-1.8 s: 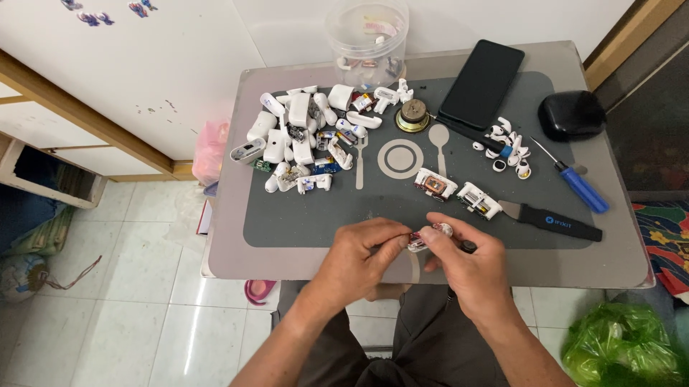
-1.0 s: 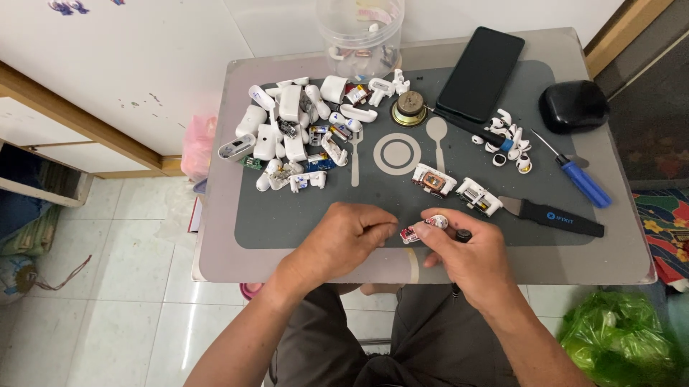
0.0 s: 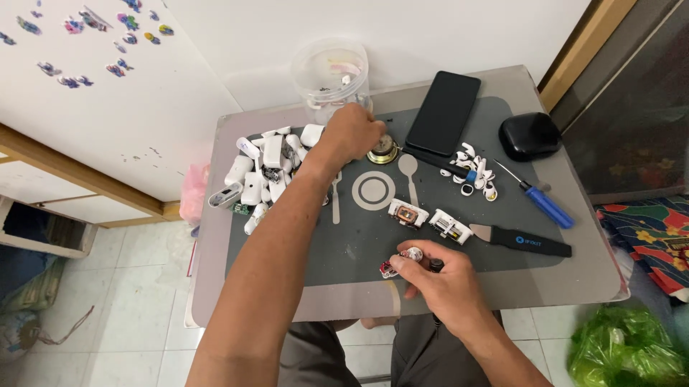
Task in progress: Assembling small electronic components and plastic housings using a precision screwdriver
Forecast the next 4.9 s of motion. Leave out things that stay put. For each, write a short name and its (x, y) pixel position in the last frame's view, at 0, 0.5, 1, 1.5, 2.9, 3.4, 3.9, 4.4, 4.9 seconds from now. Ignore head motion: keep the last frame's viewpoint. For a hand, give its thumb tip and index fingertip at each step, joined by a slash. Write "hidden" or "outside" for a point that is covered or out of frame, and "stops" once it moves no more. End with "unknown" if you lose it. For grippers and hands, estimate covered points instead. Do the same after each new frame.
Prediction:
small red circuit board: (389, 268) (389, 267) (391, 252) (386, 247) (297, 182) stops
black precision screwdriver: (435, 273) (437, 273) (439, 278) (442, 286) (443, 288) (441, 287) stops
left hand: (376, 128)/(362, 141) (370, 127)/(365, 143) (393, 269)/(397, 255) (366, 258)/(383, 251) (375, 273)/(379, 260) (381, 281)/(383, 265) (365, 259)/(373, 250) (354, 244)/(367, 243) (385, 279)/(395, 269)
right hand: (394, 259)/(393, 257) (396, 257)/(394, 254) (404, 253)/(398, 239) (404, 271)/(403, 254) (410, 276)/(402, 248) (401, 280)/(399, 255) (401, 274)/(399, 255) stops

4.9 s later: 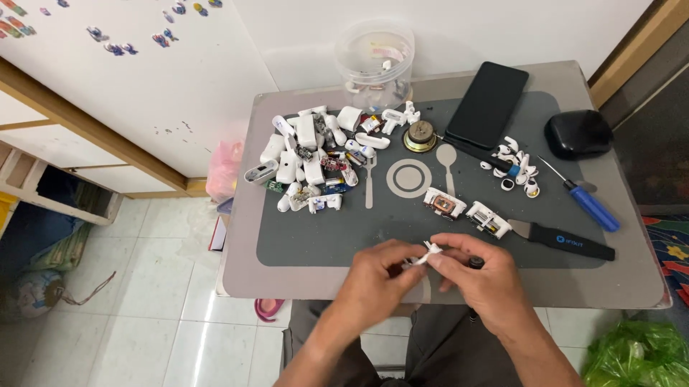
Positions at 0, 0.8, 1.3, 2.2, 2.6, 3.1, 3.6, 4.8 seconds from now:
white housing with copper coil and red board: (444, 204) (444, 204) (449, 205) (434, 261) (430, 256) (423, 247) stops
black precision screwdriver: (475, 273) hidden hidden (533, 254) (539, 264) (519, 253) (495, 249) (491, 251)
left hand: (420, 265)/(430, 255) (399, 245)/(403, 242) (450, 212)/(441, 190) (424, 248)/(419, 249) (431, 268)/(428, 248) (421, 259)/(415, 240) stops
right hand: (431, 258)/(428, 242) (434, 329)/(409, 324) unknown

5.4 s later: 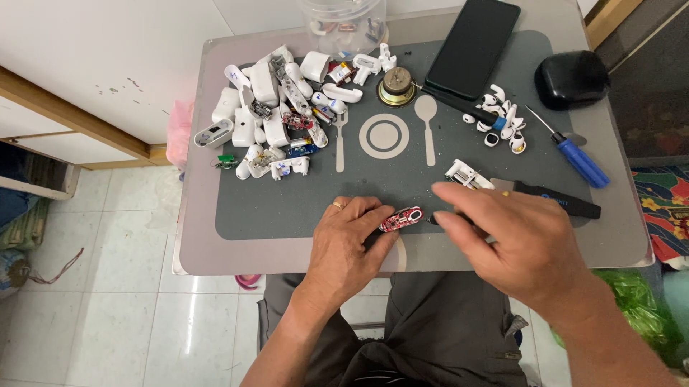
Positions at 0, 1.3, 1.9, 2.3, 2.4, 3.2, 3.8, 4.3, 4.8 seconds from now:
black precision screwdriver: (461, 219) (440, 208) (444, 205) (440, 207) (441, 205) (441, 202) (446, 201) (435, 211) (433, 217)
right hand: (444, 211)/(444, 190) (430, 203)/(400, 172) (424, 206)/(405, 171) (424, 211)/(405, 175) (419, 210)/(405, 173) (430, 209)/(397, 152) (422, 215)/(401, 165) (423, 221)/(392, 184) (429, 224)/(389, 188)

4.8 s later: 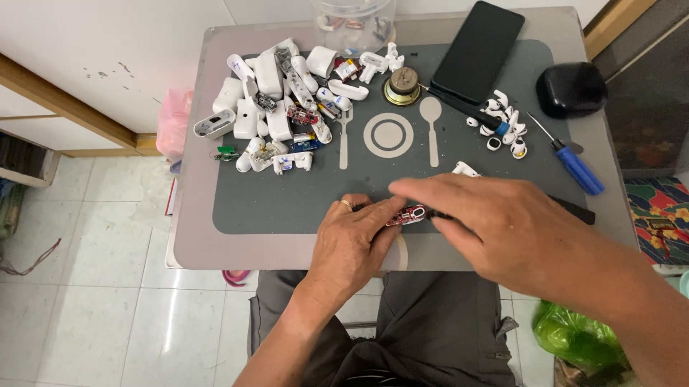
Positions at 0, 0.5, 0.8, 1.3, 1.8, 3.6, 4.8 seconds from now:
black precision screwdriver: (441, 215) (444, 213) (444, 213) (449, 209) hidden (463, 213) (447, 217)
right hand: (437, 222)/(398, 184) (435, 214)/(402, 173) (430, 217)/(403, 172) (424, 209)/(408, 161) (418, 203)/(408, 170) (446, 217)/(418, 167) (438, 222)/(407, 181)

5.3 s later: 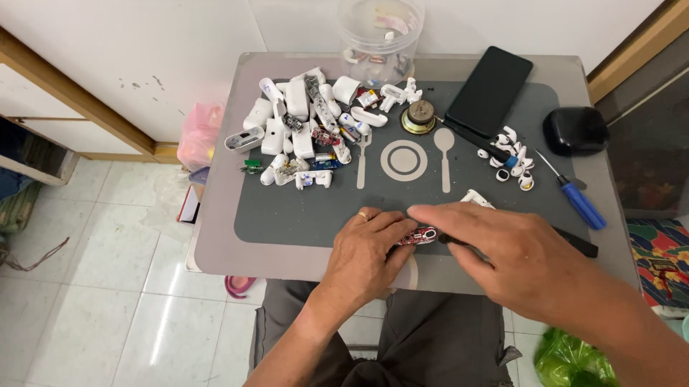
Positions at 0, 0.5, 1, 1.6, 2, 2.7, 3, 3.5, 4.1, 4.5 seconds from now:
black precision screwdriver: (452, 240) (469, 233) (464, 231) (465, 231) (452, 240) (463, 230) (468, 230) (456, 235) (460, 236) (465, 230)
right hand: (449, 247)/(416, 205) (450, 238)/(430, 196) (443, 231)/(422, 199) (438, 230)/(430, 193) (450, 242)/(417, 203) (441, 236)/(422, 199) (441, 236)/(431, 200) (449, 243)/(420, 197) (461, 244)/(425, 192) (446, 237)/(425, 199)

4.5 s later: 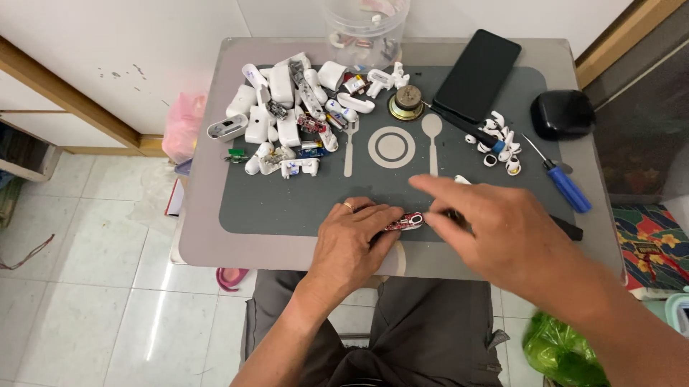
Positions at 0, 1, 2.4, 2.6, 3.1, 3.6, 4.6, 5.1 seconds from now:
right hand: (432, 224)/(411, 185) (425, 215)/(400, 179) (425, 215)/(409, 177) (431, 222)/(403, 178) (434, 222)/(404, 176) (430, 217)/(413, 168) (436, 222)/(407, 171) (442, 219)/(415, 169)

